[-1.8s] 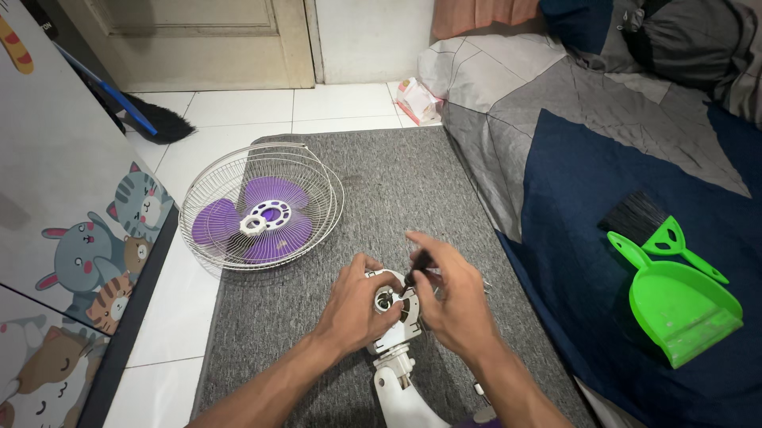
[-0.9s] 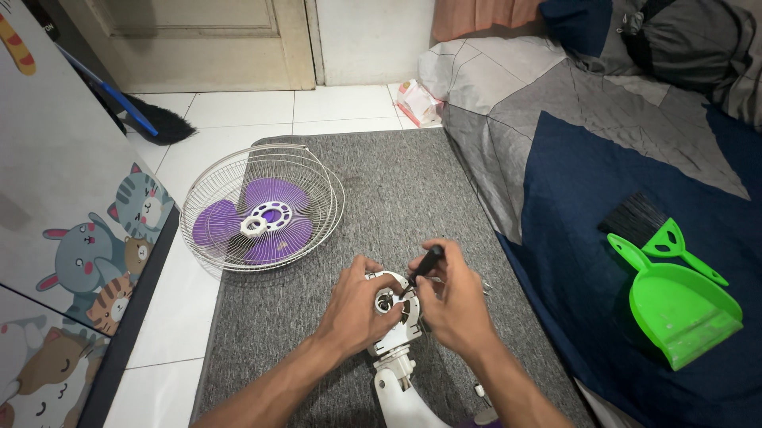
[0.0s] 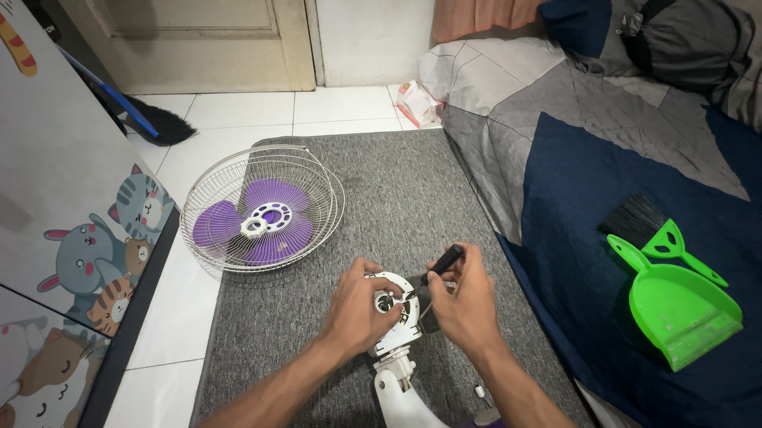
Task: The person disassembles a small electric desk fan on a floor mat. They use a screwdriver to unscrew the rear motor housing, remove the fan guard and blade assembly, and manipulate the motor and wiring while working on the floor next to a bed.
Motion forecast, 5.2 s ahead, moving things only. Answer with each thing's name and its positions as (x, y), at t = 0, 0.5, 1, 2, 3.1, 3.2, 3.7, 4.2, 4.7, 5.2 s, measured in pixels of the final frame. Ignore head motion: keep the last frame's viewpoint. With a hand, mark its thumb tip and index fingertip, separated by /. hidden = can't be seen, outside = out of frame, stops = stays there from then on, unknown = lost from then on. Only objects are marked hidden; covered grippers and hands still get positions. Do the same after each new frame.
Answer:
black-handled screwdriver: (438, 266) (442, 269) (448, 275) (412, 296) (447, 293) (466, 312) (492, 314) (395, 249) (385, 258) (377, 264)
left hand: (395, 308)/(398, 295) (395, 309)/(395, 299) (396, 306)/(395, 299) (394, 311)/(393, 300) (391, 315)/(385, 275) (389, 318)/(385, 274) (388, 316)/(382, 273) stops
right hand: (431, 273)/(448, 248) (433, 273)/(452, 258) (439, 273)/(457, 270) (410, 308)/(411, 301) (440, 305)/(450, 300) (462, 327)/(467, 330) (483, 323)/(490, 332) (388, 252)/(389, 238) (377, 267)/(377, 256) (371, 277)/(365, 267)

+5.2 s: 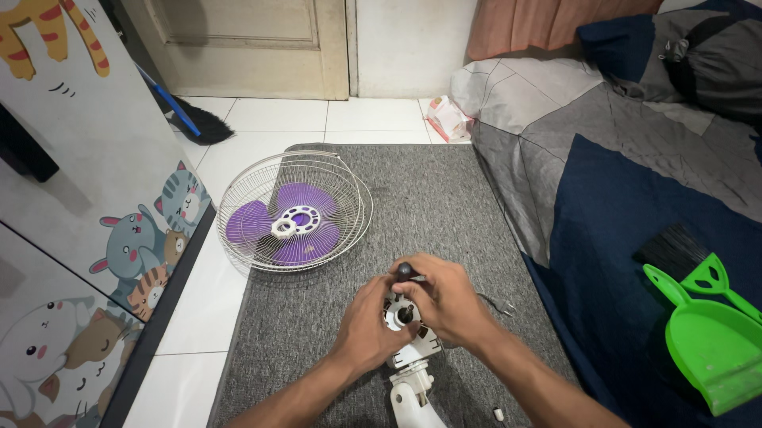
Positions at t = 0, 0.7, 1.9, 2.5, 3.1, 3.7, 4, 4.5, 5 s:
left hand: (419, 327)/(400, 283) (426, 359)/(398, 277) (427, 362)/(394, 274) (428, 361)/(396, 277) (427, 362)/(394, 274) (422, 359)/(395, 275) stops
right hand: (397, 286)/(391, 275) (392, 289)/(380, 273) (388, 276)/(376, 245) (400, 276)/(384, 250) (406, 277)/(397, 240) (402, 280)/(394, 242) (397, 275)/(394, 242) (397, 280)/(390, 246) (408, 275)/(399, 236)

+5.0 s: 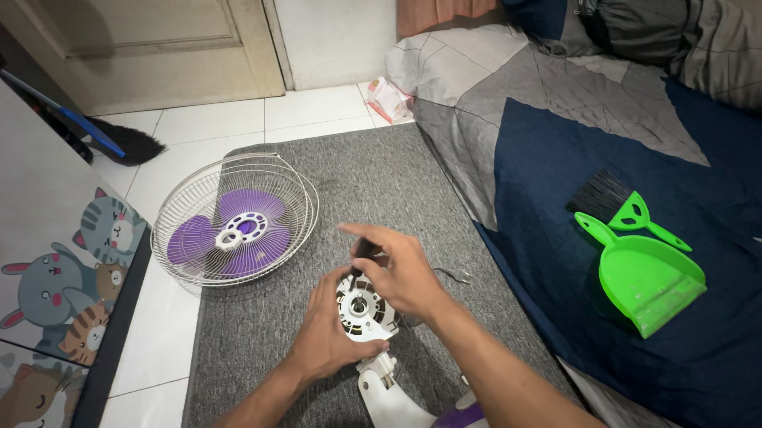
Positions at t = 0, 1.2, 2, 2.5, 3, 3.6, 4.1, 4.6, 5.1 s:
black-handled screwdriver: (361, 254) (357, 258) (357, 251) (357, 254) (353, 252) (375, 240) (375, 243) (375, 261) (372, 268)
left hand: (384, 347)/(349, 267) (350, 288)/(354, 280) (348, 285)/(358, 273) (346, 288)/(354, 280) (349, 286)/(355, 282) (351, 294)/(349, 285) (351, 290)/(348, 288) (347, 277)/(349, 283) (350, 276)/(352, 282)
right hand: (355, 265)/(340, 228) (341, 271)/(333, 243) (348, 264)/(340, 234) (346, 270)/(337, 235) (344, 268)/(347, 236) (364, 248)/(375, 246) (365, 254)/(374, 253) (361, 283)/(370, 279) (361, 283)/(367, 284)

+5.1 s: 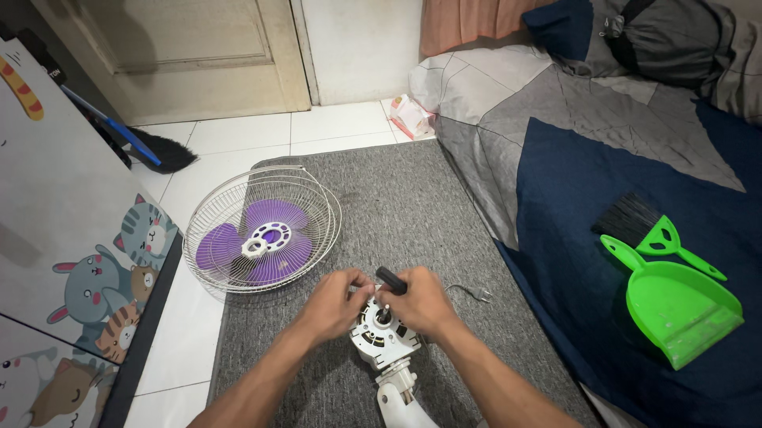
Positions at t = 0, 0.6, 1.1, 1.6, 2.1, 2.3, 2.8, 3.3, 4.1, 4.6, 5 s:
black-handled screwdriver: (392, 282) (497, 340) (485, 352) (481, 351) (442, 252) (405, 242) (379, 293) (376, 297) (366, 302) stops
white and purple fan body with motor: (388, 352) (386, 352) (382, 353) (379, 354) (387, 354) (389, 352) (389, 355) (389, 353) (393, 368) (393, 365) (392, 359)
left hand: (370, 289)/(371, 295) (362, 309)/(364, 288) (360, 308)/(365, 289) (357, 308)/(360, 287) (362, 308)/(363, 288) (364, 309)/(365, 293) (371, 302)/(372, 285) (368, 300)/(373, 285) (400, 368)/(378, 285) stops
right hand: (380, 297)/(385, 297) (482, 349)/(490, 350) (479, 360)/(480, 354) (477, 360)/(474, 350) (437, 264)/(439, 262) (389, 252)/(388, 248) (370, 307)/(379, 303) (367, 310)/(372, 303) (356, 312)/(345, 284) (357, 312)/(338, 289) (366, 308)/(346, 286)

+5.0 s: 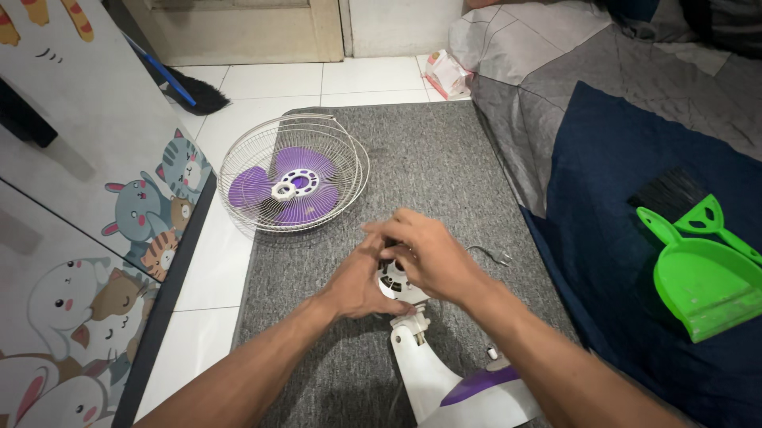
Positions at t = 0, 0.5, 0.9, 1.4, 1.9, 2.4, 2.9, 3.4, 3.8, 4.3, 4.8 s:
black-handled screwdriver: (389, 244) (384, 247) (398, 239) (399, 251) (404, 243) (399, 243) (412, 245) (412, 241) (416, 242) (410, 241) (408, 239)
left hand: (412, 313)/(398, 232) (403, 284)/(400, 259) (403, 291)/(399, 238) (400, 291)/(400, 254) (396, 266)/(402, 256) (393, 264)/(402, 250) (394, 263)/(401, 261) (396, 268)/(403, 250) stops
right hand: (388, 252)/(371, 229) (382, 260)/(368, 232) (392, 248)/(382, 219) (396, 259)/(385, 236) (401, 255)/(394, 223) (401, 253)/(396, 225) (410, 248)/(403, 222) (413, 244)/(405, 215) (414, 242)/(407, 212) (406, 242)/(398, 215) (409, 241)/(400, 212)

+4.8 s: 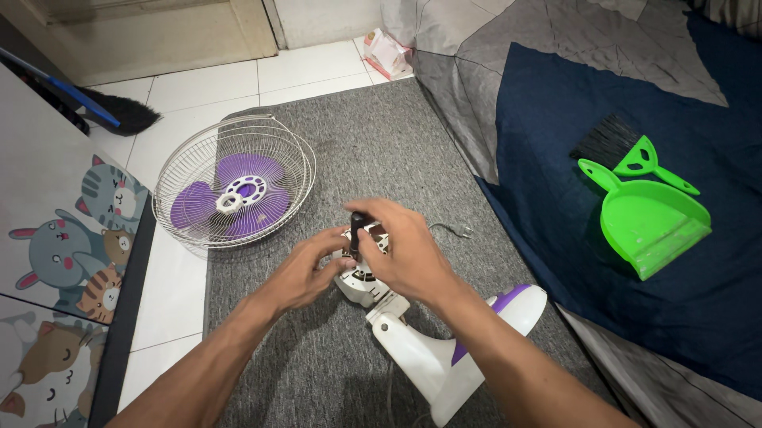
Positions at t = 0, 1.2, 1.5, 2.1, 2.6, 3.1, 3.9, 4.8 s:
black-handled screwdriver: (356, 232) (363, 232) (364, 233) (362, 234) (369, 234) (373, 232) (375, 272) (469, 273)
white and purple fan body with motor: (379, 298) (379, 295) (380, 294) (379, 296) (379, 296) (380, 295) (363, 285) (380, 289)
left hand: (354, 262)/(361, 244) (358, 265)/(360, 252) (356, 264)/(359, 248) (357, 264)/(362, 253) (356, 270)/(349, 265) (354, 272)/(350, 270) (357, 265)/(358, 263) (349, 270)/(349, 238)
right hand: (357, 234)/(343, 206) (360, 233)/(349, 202) (360, 237)/(346, 200) (360, 234)/(347, 209) (371, 234)/(360, 203) (377, 236)/(374, 199) (360, 270)/(365, 260) (474, 282)/(470, 279)

